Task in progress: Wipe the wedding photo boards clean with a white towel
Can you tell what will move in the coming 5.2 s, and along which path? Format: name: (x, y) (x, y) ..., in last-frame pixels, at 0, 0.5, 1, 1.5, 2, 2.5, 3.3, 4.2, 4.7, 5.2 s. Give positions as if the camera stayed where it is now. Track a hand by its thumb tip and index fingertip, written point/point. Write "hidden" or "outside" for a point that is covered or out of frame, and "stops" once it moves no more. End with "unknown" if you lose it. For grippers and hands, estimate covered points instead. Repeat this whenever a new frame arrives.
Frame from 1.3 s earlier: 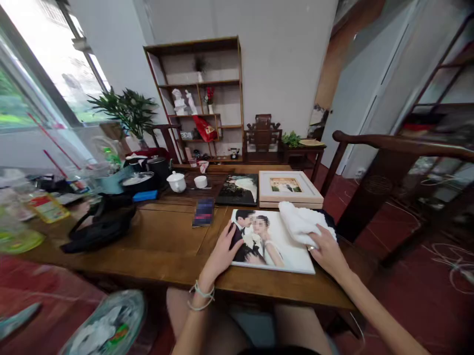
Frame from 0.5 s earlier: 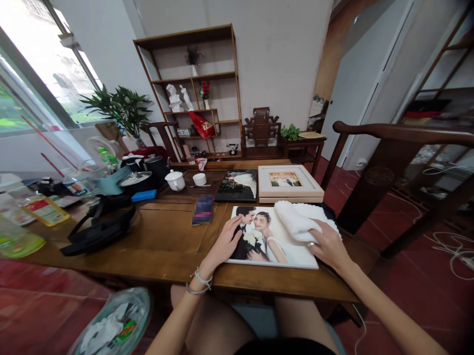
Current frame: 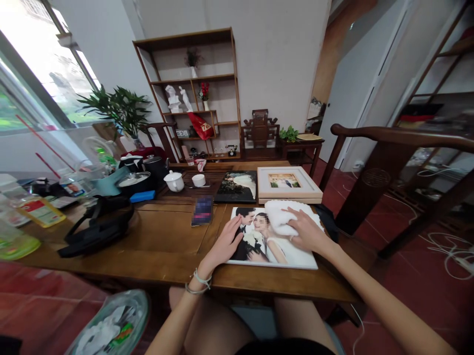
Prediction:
white towel: (289, 218) (288, 220) (286, 234) (287, 221) (287, 232) (281, 239) (285, 218) (274, 228) (276, 217) (264, 255)
right hand: (295, 236)/(284, 229) (296, 241)/(285, 236) (300, 258)/(288, 256) (293, 244)/(284, 240) (296, 257)/(285, 253) (282, 269)/(275, 262) (286, 239)/(277, 232) (274, 256)/(264, 250) (273, 236)/(264, 229) (254, 290)/(247, 275)

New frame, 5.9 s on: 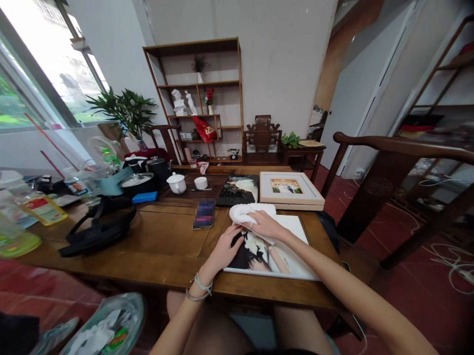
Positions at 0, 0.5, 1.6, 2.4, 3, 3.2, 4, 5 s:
white towel: (252, 214) (294, 227) (272, 248) (270, 254) (272, 244) (280, 241) (278, 248) (286, 217)
right hand: (244, 223)/(242, 225) (293, 248)/(284, 242) (279, 278)/(268, 273) (282, 283)/(269, 277) (277, 274)/(268, 267) (292, 264)/(280, 264) (284, 273)/(278, 271) (278, 232)/(277, 227)

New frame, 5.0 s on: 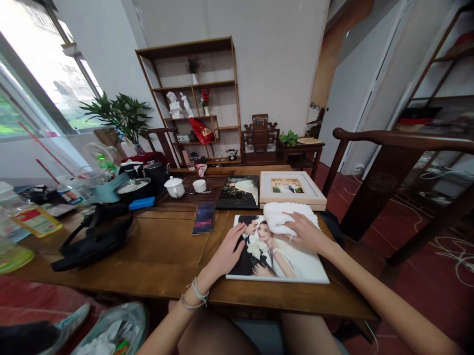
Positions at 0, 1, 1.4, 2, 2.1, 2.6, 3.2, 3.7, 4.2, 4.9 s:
white towel: (289, 218) (285, 228) (276, 274) (278, 253) (275, 273) (292, 228) (280, 238) (268, 269) (268, 222) (294, 226)
right hand: (281, 234)/(280, 229) (275, 252)/(273, 244) (291, 312)/(273, 296) (273, 293)/(273, 279) (277, 321)/(268, 293) (278, 247)/(280, 243) (267, 262)/(265, 254) (254, 308)/(252, 292) (263, 225)/(257, 226) (296, 236)/(289, 230)

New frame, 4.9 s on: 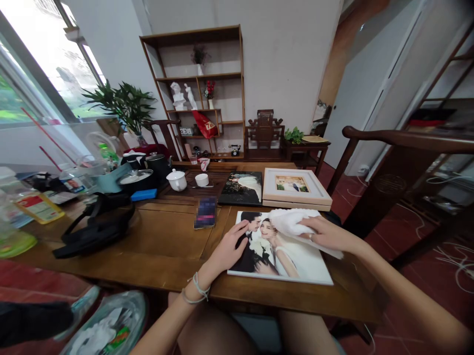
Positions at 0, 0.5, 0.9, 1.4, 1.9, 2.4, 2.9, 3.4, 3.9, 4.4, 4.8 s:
white towel: (298, 225) (265, 217) (291, 226) (279, 239) (293, 223) (280, 270) (278, 246) (291, 221) (279, 249) (279, 238) (293, 228)
right hand: (300, 235)/(293, 229) (262, 223)/(255, 224) (293, 240)/(284, 236) (275, 266)/(263, 259) (291, 245)/(280, 236) (294, 309)/(272, 296) (280, 277)/(271, 269) (287, 240)/(278, 233) (287, 281)/(278, 274) (282, 267)/(272, 260) (302, 247)/(292, 241)

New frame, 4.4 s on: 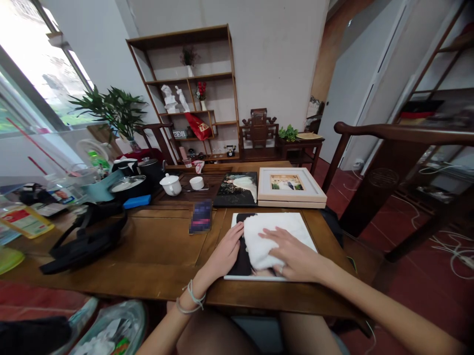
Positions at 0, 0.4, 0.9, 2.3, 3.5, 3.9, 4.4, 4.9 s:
white towel: (275, 240) (289, 228) (293, 251) (287, 231) (271, 268) (280, 220) (278, 263) (284, 232)
right hand: (278, 269)/(268, 262) (298, 248)/(288, 241) (308, 284)/(297, 282) (284, 256)/(275, 249) (258, 306)/(256, 294) (273, 240)/(263, 232) (295, 293)/(279, 288) (290, 256)/(280, 252)

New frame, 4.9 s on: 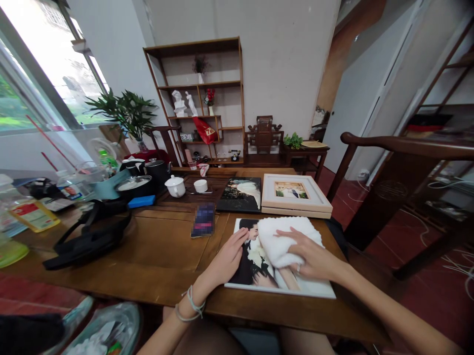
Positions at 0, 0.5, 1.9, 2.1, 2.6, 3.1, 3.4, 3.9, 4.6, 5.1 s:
white towel: (287, 241) (282, 233) (283, 253) (280, 278) (284, 232) (284, 259) (284, 238) (284, 277) (291, 239) (283, 246)
right hand: (294, 266)/(284, 262) (286, 254)/(278, 251) (291, 286)/(282, 281) (292, 319)/(278, 304) (280, 256)/(272, 249) (282, 294)/(276, 284) (271, 261)/(266, 250) (293, 316)/(280, 307) (298, 265)/(287, 262) (293, 273)/(281, 268)

